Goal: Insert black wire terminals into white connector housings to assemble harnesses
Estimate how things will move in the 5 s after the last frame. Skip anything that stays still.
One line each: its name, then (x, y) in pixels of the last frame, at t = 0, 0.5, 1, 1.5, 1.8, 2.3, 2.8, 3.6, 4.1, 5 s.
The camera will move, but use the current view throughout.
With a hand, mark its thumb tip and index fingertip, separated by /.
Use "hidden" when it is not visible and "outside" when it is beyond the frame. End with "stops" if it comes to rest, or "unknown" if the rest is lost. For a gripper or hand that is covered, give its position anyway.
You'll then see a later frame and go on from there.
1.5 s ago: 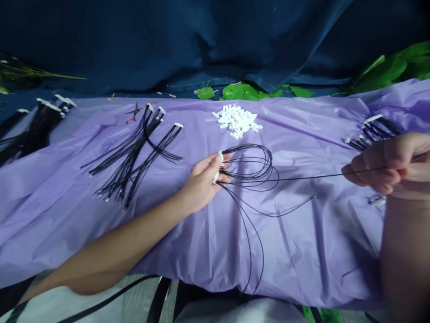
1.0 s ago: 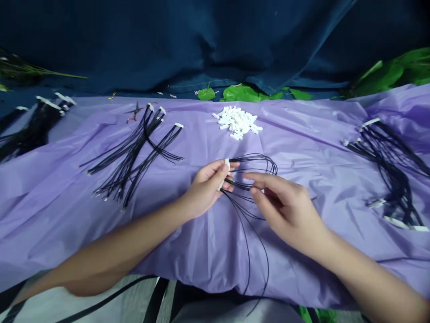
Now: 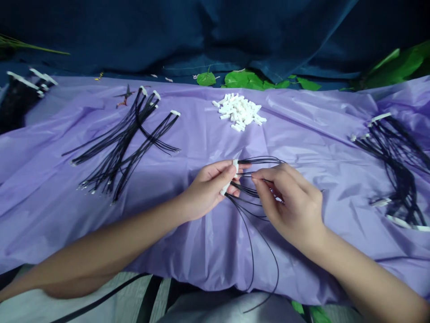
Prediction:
black wire harness with white connectors: (247, 182) (246, 185) (243, 185) (244, 183) (247, 180) (250, 172) (249, 173) (252, 172) (259, 183) (250, 183)
left hand: (241, 166)/(248, 171) (243, 170)/(250, 173) (241, 171)/(249, 171) (241, 169)/(250, 170) (237, 165)/(246, 165) (231, 156)/(238, 159) (230, 157)/(236, 160) (230, 159)/(235, 160) (238, 169)/(246, 170) (242, 171)/(250, 172)
right hand: (260, 183)/(254, 180) (257, 184)/(251, 179) (251, 182)/(248, 181) (251, 183)/(248, 179) (266, 188)/(258, 180) (279, 187)/(271, 183) (246, 198)/(241, 195) (346, 131)/(316, 160) (358, 150)/(337, 137) (256, 189)/(247, 181)

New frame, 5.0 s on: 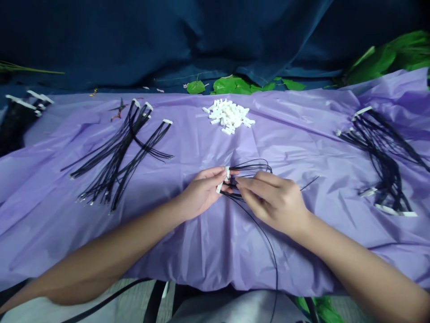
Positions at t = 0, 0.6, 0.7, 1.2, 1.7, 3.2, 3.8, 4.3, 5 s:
black wire harness with white connectors: (239, 184) (237, 186) (236, 186) (237, 187) (236, 186) (238, 172) (239, 171) (240, 170) (242, 175)
left hand: (231, 174)/(239, 174) (231, 173)/(238, 176) (231, 173)/(238, 176) (231, 174)/(237, 179) (231, 173)/(237, 178) (219, 162)/(224, 163) (216, 157)/(225, 157) (214, 157)/(222, 157) (220, 162)/(228, 163)
right hand: (244, 189)/(236, 182) (245, 186)/(237, 183) (244, 186)/(238, 184) (245, 186)/(241, 183) (244, 182)/(243, 179) (264, 173)/(261, 165) (260, 190)/(255, 192) (258, 196)/(249, 190) (317, 134)/(307, 143)

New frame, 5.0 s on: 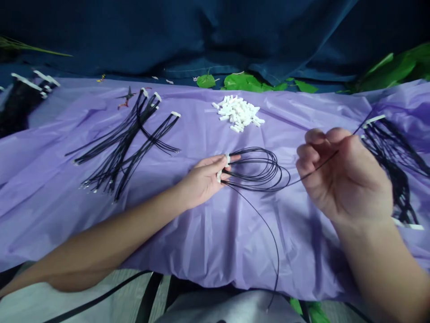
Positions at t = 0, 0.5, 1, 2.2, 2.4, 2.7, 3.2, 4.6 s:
black wire harness with white connectors: (254, 173) (249, 178) (245, 181) (244, 182) (243, 182) (242, 182) (239, 181) (254, 180)
left hand: (230, 158)/(238, 160) (236, 165)/(236, 161) (239, 169)/(238, 165) (239, 169)/(237, 165) (239, 170)/(238, 166) (239, 169)/(238, 166) (237, 167)/(234, 164) (234, 166)/(232, 162)
right hand: (345, 135)/(331, 144) (266, 184)/(259, 186) (253, 184)/(248, 181) (252, 182)/(247, 181) (250, 182)/(247, 178) (246, 179)/(245, 176) (245, 177)/(243, 172) (337, 164)/(328, 168)

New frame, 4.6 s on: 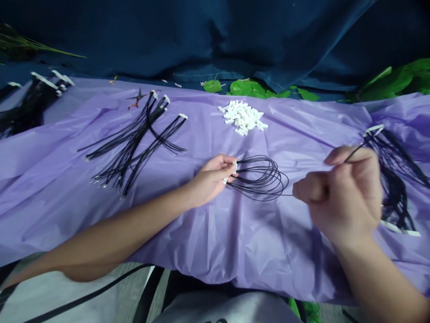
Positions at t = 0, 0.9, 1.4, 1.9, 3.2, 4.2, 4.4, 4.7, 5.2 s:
black wire harness with white connectors: (258, 179) (250, 180) (250, 181) (251, 183) (255, 175) (257, 169) (253, 174) (254, 179) (253, 180)
left hand: (239, 167)/(237, 163) (243, 170)/(241, 166) (246, 175)/(243, 168) (245, 177)/(245, 169) (242, 179)/(242, 168) (243, 173)/(238, 163) (245, 173)/(238, 164) (246, 175)/(241, 166) (248, 177)/(241, 168)
right hand: (336, 166)/(328, 169) (260, 184)/(255, 181) (257, 184)/(255, 183) (259, 184)/(253, 181) (252, 184)/(256, 186) (250, 180)/(253, 177) (260, 181)/(255, 178) stops

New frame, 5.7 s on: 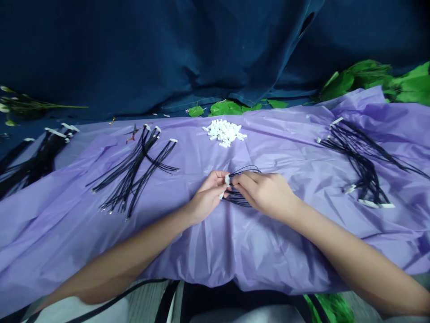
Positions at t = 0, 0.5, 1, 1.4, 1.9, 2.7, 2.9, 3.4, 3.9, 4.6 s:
black wire harness with white connectors: (237, 188) (240, 186) (238, 190) (237, 191) (237, 192) (236, 190) (235, 190) (235, 187) (247, 187) (245, 161)
left hand: (231, 183)/(229, 177) (227, 179)/(223, 176) (230, 181)/(227, 178) (229, 183)/(226, 179) (227, 185)/(226, 180) (228, 186)/(226, 180) (228, 184)/(226, 180) (228, 184)/(225, 179) (234, 176)/(229, 172) (204, 153)/(192, 132)
right hand: (240, 184)/(239, 183) (245, 180)/(244, 180) (239, 186)/(238, 185) (240, 191)/(237, 187) (240, 194)/(238, 190) (239, 192)/(238, 189) (237, 192)/(238, 190) (234, 192)/(233, 191) (242, 184)/(241, 158) (305, 143)/(289, 146)

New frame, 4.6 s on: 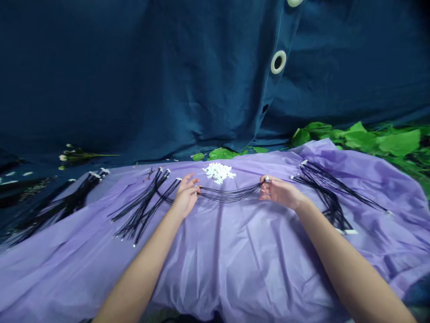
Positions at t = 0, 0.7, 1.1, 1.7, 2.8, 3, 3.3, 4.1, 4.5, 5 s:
black wire harness with white connectors: (230, 194) (232, 194) (232, 188) (234, 198) (248, 198) (249, 198) (252, 196) (228, 200) (221, 213) (225, 204)
left hand: (201, 188)/(195, 174) (198, 187)/(193, 179) (203, 190)/(196, 183) (209, 195)/(206, 194) (222, 213)/(223, 207) (222, 211)/(225, 212) (222, 214)/(227, 216) (197, 192)/(200, 190) (196, 187)/(200, 180) (234, 226)/(235, 223)
right hand: (268, 181)/(262, 183) (269, 195)/(265, 190) (266, 185)/(267, 183) (263, 188)/(262, 180) (225, 209)/(224, 209) (226, 210)/(226, 211) (228, 212)/(230, 213) (250, 200)/(252, 206) (241, 205)/(233, 204) (237, 207)/(228, 202)

